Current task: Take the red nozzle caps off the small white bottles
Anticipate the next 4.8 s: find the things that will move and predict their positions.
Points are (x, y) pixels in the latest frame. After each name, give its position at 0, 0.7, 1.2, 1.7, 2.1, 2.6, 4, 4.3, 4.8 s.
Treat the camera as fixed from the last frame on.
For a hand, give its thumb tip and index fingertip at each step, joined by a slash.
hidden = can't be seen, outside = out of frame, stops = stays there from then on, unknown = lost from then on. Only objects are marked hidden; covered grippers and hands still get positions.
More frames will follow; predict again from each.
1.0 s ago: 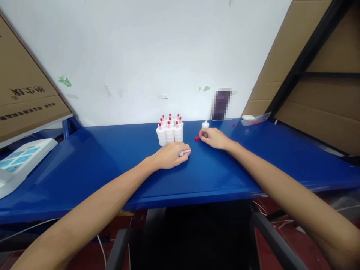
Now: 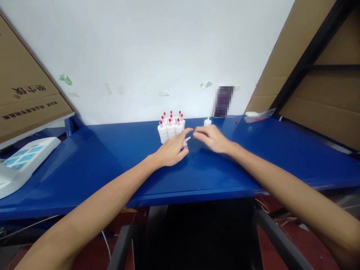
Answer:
white nozzle lid: (185, 143) (209, 117) (207, 118) stops
red nozzle cap: hidden (187, 145) (192, 145) (186, 141) (186, 139) (207, 129) (199, 136) stops
left hand: (186, 148)/(192, 131) (189, 146)/(188, 151) (194, 148)/(196, 151) (193, 149)/(186, 150) (186, 144)/(189, 147) (188, 150)/(193, 153) stops
right hand: (193, 133)/(197, 140) (212, 111)/(211, 114) (212, 111)/(212, 117) (182, 144)/(189, 147) (185, 137)/(191, 145) (206, 131)/(209, 133) (202, 136)/(202, 137) (201, 136)/(199, 136) (200, 136)/(196, 137)

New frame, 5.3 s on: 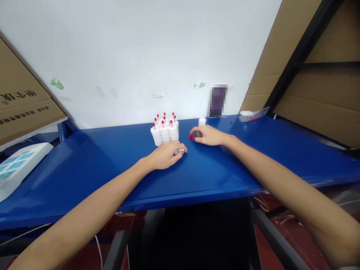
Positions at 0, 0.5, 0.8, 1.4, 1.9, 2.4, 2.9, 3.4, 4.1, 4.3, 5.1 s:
small white bottle-shaped stack of nozzle lids: (173, 133) (173, 133) (173, 133) (173, 133) (174, 134) (178, 143) (178, 147) (175, 143) (173, 148) stops
white nozzle lid: (178, 151) (178, 152) (179, 146) (179, 134) (206, 114) (202, 117) stops
white nozzle lid: hidden hidden hidden hidden hidden (179, 135) (177, 139) (175, 138) (175, 144) (177, 142) (175, 140)
red nozzle cap: (171, 122) (171, 122) (171, 122) (171, 122) (171, 122) (179, 129) (177, 133) (180, 131) (184, 130) (187, 132) (196, 138)
left hand: (182, 152)/(187, 154) (182, 152)/(187, 153) (181, 150)/(187, 132) (178, 141)/(175, 121) (173, 137)/(171, 123) (180, 141)/(179, 133) (181, 145)/(181, 138) (186, 143)/(183, 141) (183, 146)/(181, 147) (185, 144)/(184, 146) (184, 139)/(183, 144)
right hand: (196, 140)/(190, 136) (193, 139)/(191, 137) (185, 139)/(190, 142) (184, 131)/(188, 135) (209, 108)/(209, 108) (204, 114)/(204, 114) (180, 131)/(184, 135) (177, 134)/(183, 136) (180, 123)/(188, 133) (190, 121)/(197, 127) (198, 140)/(199, 141)

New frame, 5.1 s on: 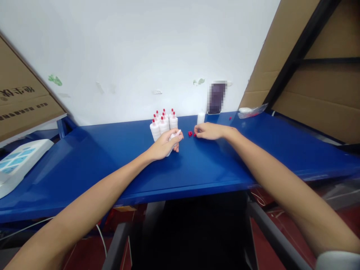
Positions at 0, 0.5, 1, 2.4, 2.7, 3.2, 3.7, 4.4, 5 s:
small white bottle-shaped stack of nozzle lids: (172, 141) (171, 140) (174, 142) (173, 143) (174, 146) (171, 146) (174, 145) (175, 147) (175, 148)
white nozzle lid: (174, 136) (174, 135) (177, 136) (207, 123) stops
red nozzle cap: hidden hidden hidden hidden (179, 138) (176, 135) (177, 133) (195, 132) (193, 133)
left hand: (183, 135)/(182, 140) (182, 134)/(181, 138) (183, 135)/(184, 138) (183, 136)/(182, 146) (180, 133)/(181, 146) (174, 131)/(174, 151) (176, 131)/(175, 150) (181, 133)/(180, 149) (181, 138)/(181, 147)
right hand: (197, 137)/(198, 137) (194, 135)/(196, 136) (194, 135)/(196, 137) (209, 121)/(210, 124) (195, 119)/(198, 126) (175, 140)/(180, 139) (175, 131)/(181, 138) (196, 132)/(195, 132) (196, 132)/(194, 132)

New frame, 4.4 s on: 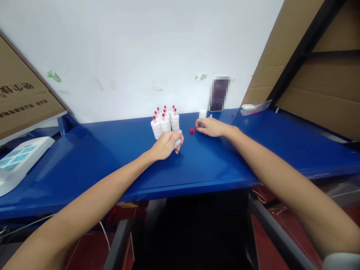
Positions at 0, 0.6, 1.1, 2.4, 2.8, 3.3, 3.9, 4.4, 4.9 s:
small white bottle-shaped stack of nozzle lids: (177, 144) (177, 145) (174, 143) (173, 137) (173, 138) (174, 139) (173, 134) (167, 129) (173, 137)
white nozzle lid: (178, 141) (179, 141) (176, 139) (209, 117) stops
white nozzle lid: hidden hidden hidden (175, 135) (176, 136) (175, 137) (175, 131) (170, 125) (177, 134)
red nozzle cap: hidden hidden hidden (182, 132) (182, 134) (181, 132) (179, 126) (188, 128) (195, 130)
left hand: (182, 130)/(182, 146) (182, 135)/(183, 144) (179, 126)/(180, 140) (182, 132)/(182, 139) (183, 135)/(181, 141) (181, 140)/(183, 139) (182, 132)/(181, 134) (174, 126)/(177, 124) (181, 135)/(183, 136)
right hand: (198, 129)/(197, 129) (197, 129)/(196, 130) (178, 135)/(186, 140) (212, 114)/(211, 112) (211, 114)/(210, 115) (176, 131)/(182, 133) (176, 124)/(184, 132) (198, 97)/(199, 114) (198, 127)/(200, 128)

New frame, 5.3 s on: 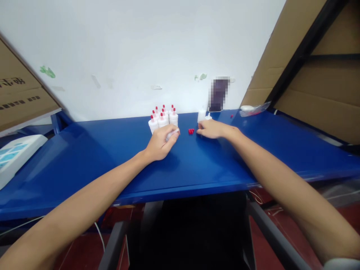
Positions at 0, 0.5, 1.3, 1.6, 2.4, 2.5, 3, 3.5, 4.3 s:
small white bottle-shaped stack of nozzle lids: (169, 136) (171, 137) (172, 138) (172, 138) (173, 139) (173, 139) (173, 140) stops
white nozzle lid: (173, 133) (174, 135) (175, 137) (176, 136) (212, 108) (212, 109) (210, 114) stops
left hand: (178, 133)/(179, 137) (179, 136)/(180, 138) (180, 137)/(181, 141) (180, 137)/(182, 137) (177, 135)/(179, 140) (177, 134)/(180, 141) (182, 138)/(185, 140) (181, 140)/(183, 143) (182, 141)/(184, 144)
right hand: (198, 132)/(201, 133) (197, 132)/(196, 132) (195, 132)/(197, 134) (191, 127)/(195, 132) (216, 107)/(217, 112) (216, 109)/(217, 114) (214, 110)/(213, 113) (215, 110)/(213, 110) (210, 114)/(207, 111)

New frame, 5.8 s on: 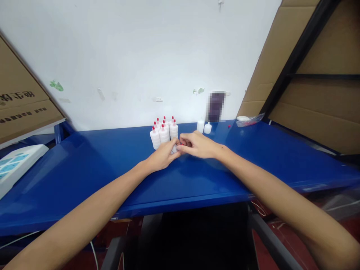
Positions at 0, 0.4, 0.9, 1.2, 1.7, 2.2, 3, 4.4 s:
white nozzle lid: (175, 149) (176, 150) (178, 154) (178, 154) (178, 154) (178, 154) (176, 146) (209, 121)
red nozzle cap: (182, 144) (181, 144) (198, 143) (196, 144) (195, 143) (195, 142) hidden (194, 142)
left hand: (184, 151)/(181, 150) (184, 151)/(183, 152) (186, 156)/(183, 158) (186, 156)/(183, 158) (186, 156)/(182, 159) (187, 156)/(182, 159) (182, 150)/(183, 141) (183, 150)/(182, 154)
right hand: (178, 146)/(187, 148) (179, 141)/(188, 149) (198, 144)/(198, 144) (195, 146)/(199, 146) (196, 146)/(196, 145) (196, 145)/(198, 146) (184, 140)/(192, 146) (214, 119)/(213, 122)

